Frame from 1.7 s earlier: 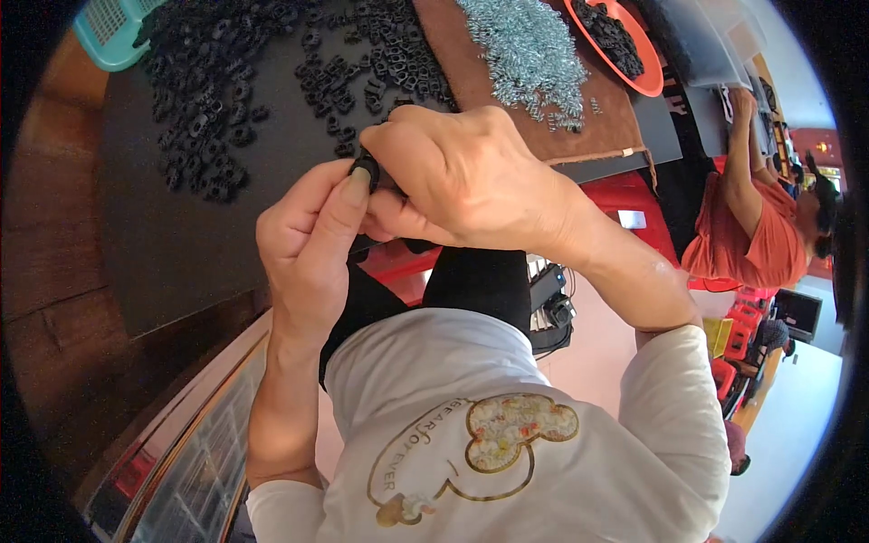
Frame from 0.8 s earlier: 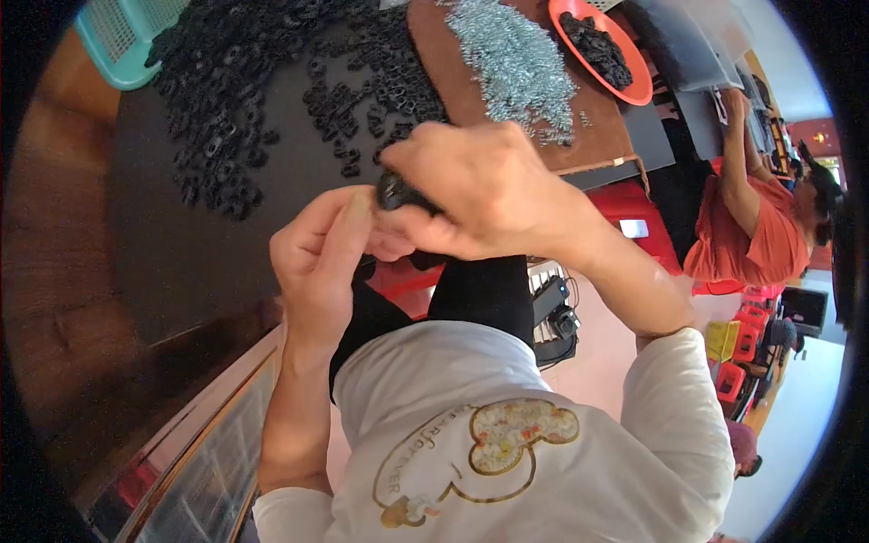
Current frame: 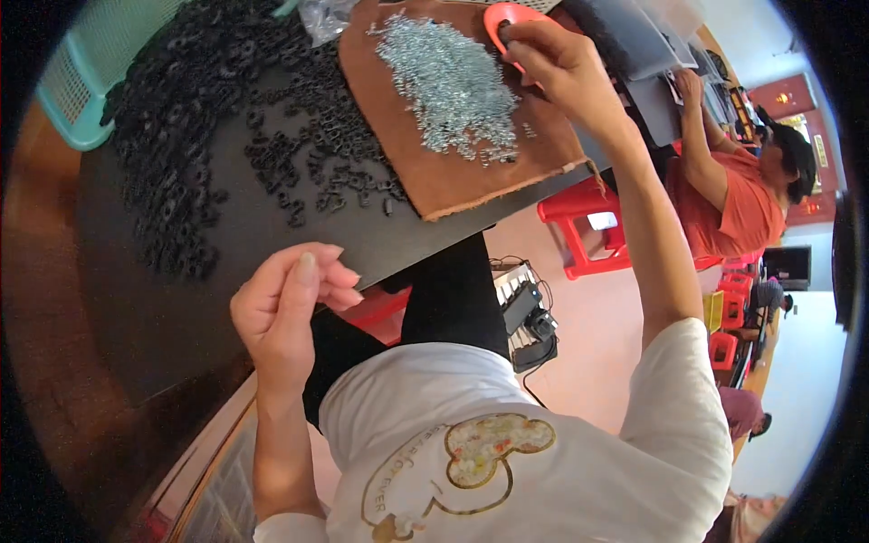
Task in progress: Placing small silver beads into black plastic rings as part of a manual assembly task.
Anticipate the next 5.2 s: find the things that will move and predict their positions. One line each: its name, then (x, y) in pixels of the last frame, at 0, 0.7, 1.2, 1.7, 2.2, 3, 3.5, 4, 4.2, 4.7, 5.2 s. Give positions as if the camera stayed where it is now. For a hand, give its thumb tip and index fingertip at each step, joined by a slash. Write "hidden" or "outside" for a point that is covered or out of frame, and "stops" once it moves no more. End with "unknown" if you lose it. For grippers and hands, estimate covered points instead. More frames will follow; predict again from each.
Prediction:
black plastic ring: hidden hidden (223, 172) (277, 232) (298, 243) (305, 242) (301, 248) (296, 242) (305, 245) stops
left hand: (305, 260)/(333, 254) (322, 257)/(345, 253) (308, 250)/(339, 244) (254, 246)/(293, 225) (283, 252)/(299, 236) (292, 250)/(305, 237) (287, 256)/(303, 241) (284, 252)/(295, 235) (290, 252)/(303, 240) unknown
right hand: (513, 57)/(507, 39) (246, 179)/(218, 182) (239, 182)/(219, 173) (303, 250)/(270, 206) (329, 262)/(285, 208) (311, 108)/(284, 101) (300, 107)/(282, 99) (325, 76)/(313, 67) (453, 98)/(439, 86) (456, 155)/(450, 142) (465, 158)/(465, 140)

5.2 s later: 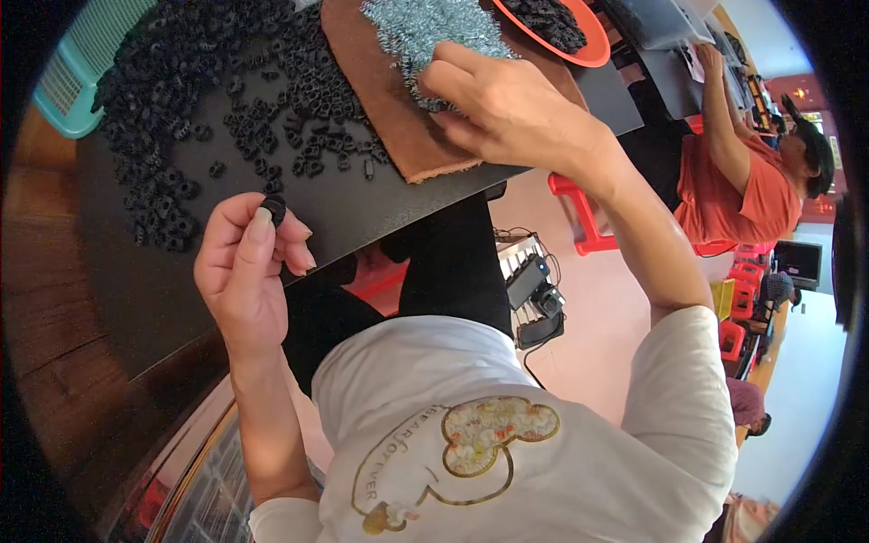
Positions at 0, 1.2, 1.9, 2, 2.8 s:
right hand: (450, 116)/(448, 96) (459, 127)/(448, 107) (444, 45)/(436, 36) (445, 46)/(437, 37) (445, 40)/(446, 30)

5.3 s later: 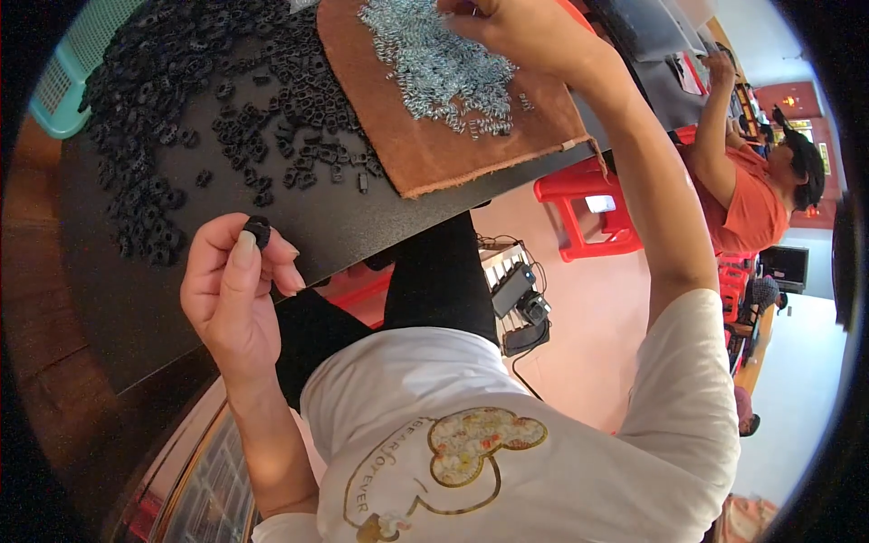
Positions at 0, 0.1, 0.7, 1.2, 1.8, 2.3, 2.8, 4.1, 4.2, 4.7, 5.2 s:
black plastic ring: (257, 232) (255, 231) (254, 228) (255, 229) (255, 222) (256, 216) (245, 224) (269, 239) (268, 240) (270, 231) (220, 217)
small silver spring: hidden hidden hidden hidden (416, 19) (279, 118) (228, 205) hidden hidden hidden hidden
right hand: (469, 22)/(462, 15) (462, 17)/(456, 13) (442, 17)/(456, 27) (444, 18)/(454, 26) (424, 21)/(455, 49) (287, 126)/(306, 149) (244, 206)/(261, 197) (257, 102)/(240, 97) (252, 97)/(240, 93) (228, 104)/(223, 103) (187, 103)/(207, 84)

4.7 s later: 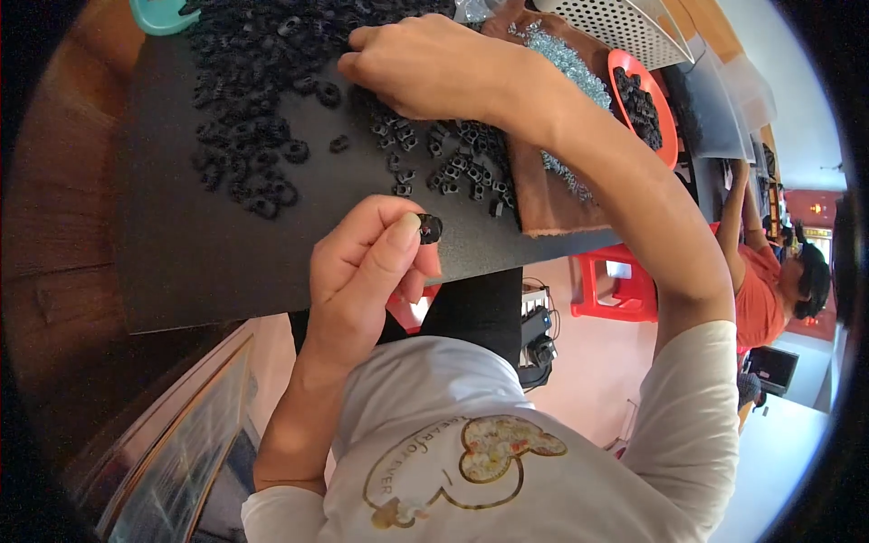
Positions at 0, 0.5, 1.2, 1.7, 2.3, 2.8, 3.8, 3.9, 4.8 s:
black plastic ring: (428, 228) (384, 196) (395, 196) (412, 204) (428, 223) (427, 224) (439, 215) stops
small black plastic insert: hidden (382, 67) (428, 187) (439, 198) (446, 219) (442, 220) (445, 197) (443, 197) hidden
left hand: (404, 222)/(430, 229) (358, 199)/(395, 200) (369, 195)/(404, 194) (388, 204)/(416, 197) (410, 224)/(424, 211) (412, 229)/(426, 212) (425, 215)/(446, 221) (422, 215)/(444, 222) (433, 225)/(445, 230)
right hand: (382, 81)/(374, 77) (383, 65)/(404, 58) (442, 194)/(448, 188) (458, 207)/(466, 206) (465, 225)/(474, 224) (458, 231)/(467, 230) (452, 247)/(469, 196) (452, 246)/(469, 196) (445, 246)/(459, 212)

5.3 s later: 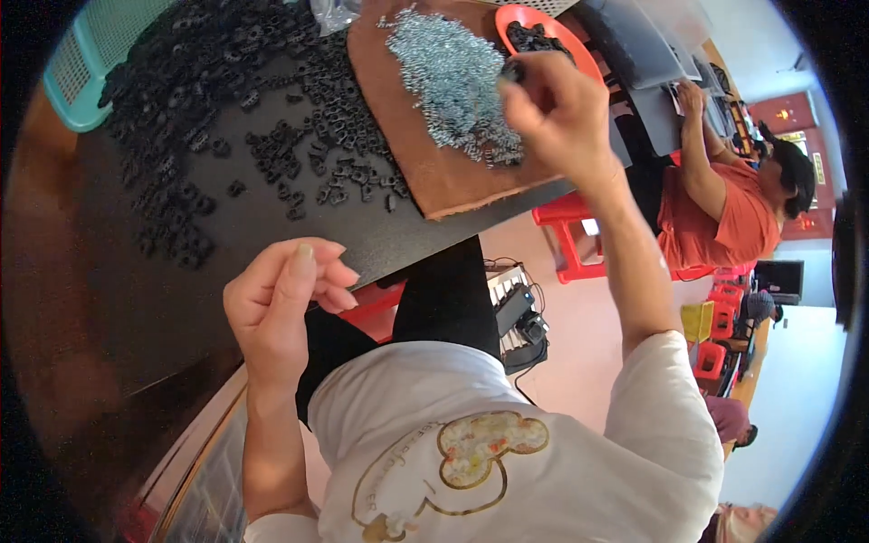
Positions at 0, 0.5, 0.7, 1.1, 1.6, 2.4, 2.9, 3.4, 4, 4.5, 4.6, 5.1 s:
black plastic ring: (513, 72) (520, 30) hidden hidden hidden hidden hidden hidden hidden hidden hidden hidden
black plastic ring: (220, 147) (220, 147) (220, 147) (237, 152) (267, 163) (278, 240) (283, 256) (282, 268) (287, 271) (291, 259) (281, 254) (255, 243)
left hand: (301, 250)/(334, 252) (307, 245)/(336, 248) (313, 244)/(340, 247) (323, 240)/(347, 243) (290, 228)/(298, 221) (246, 232)/(281, 234) (244, 239)/(287, 234) (236, 241)/(287, 241) (261, 263)/(294, 260) (258, 246)/(297, 250) (251, 240)/(293, 250) (226, 238)/(265, 233)
right hand: (503, 93)/(514, 67) (525, 54)/(521, 37) (405, 86)/(391, 66) (228, 143)/(229, 125) (295, 179)/(281, 145) (301, 258)/(279, 224) (310, 264)/(278, 237) (297, 289)/(261, 251) (402, 147)/(397, 128) (431, 102)/(425, 91) (440, 97)/(433, 84) (451, 84)/(440, 87)

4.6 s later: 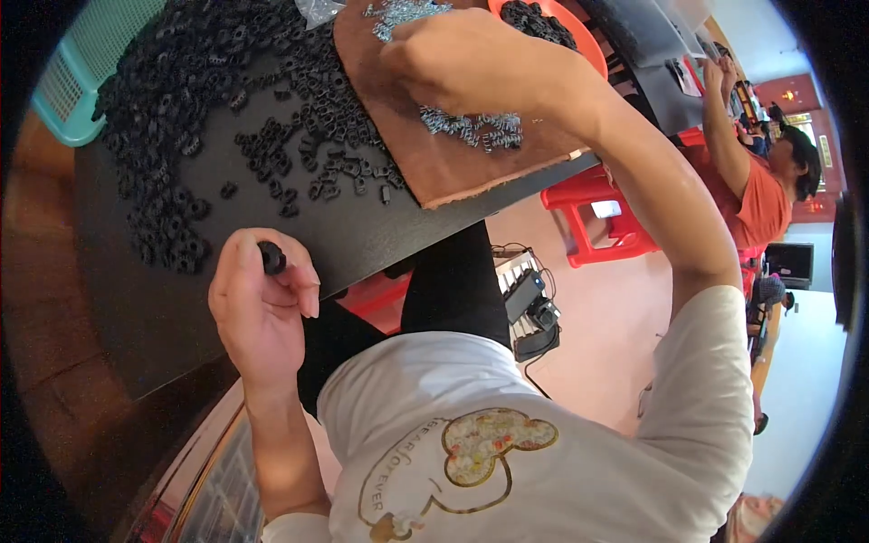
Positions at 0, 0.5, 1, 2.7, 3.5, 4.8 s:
black plastic ring: (270, 257) (243, 247) (225, 230) (274, 245) (278, 247) (251, 235)
small silver spring: hidden (417, 56) (226, 230) hidden hidden hidden
small black plastic insert: hidden hidden hidden hidden (243, 81) (252, 176)
left hand: (240, 244)/(283, 251) (215, 244)/(254, 235) (203, 232)/(238, 221) (269, 241)/(299, 251) (278, 248)/(310, 255) (240, 238)/(279, 241)
right hand: (431, 82)/(423, 69) (439, 67)/(428, 71) (241, 220)/(240, 224) (274, 94)/(260, 84) (258, 79)/(254, 73) (266, 181)/(274, 168)

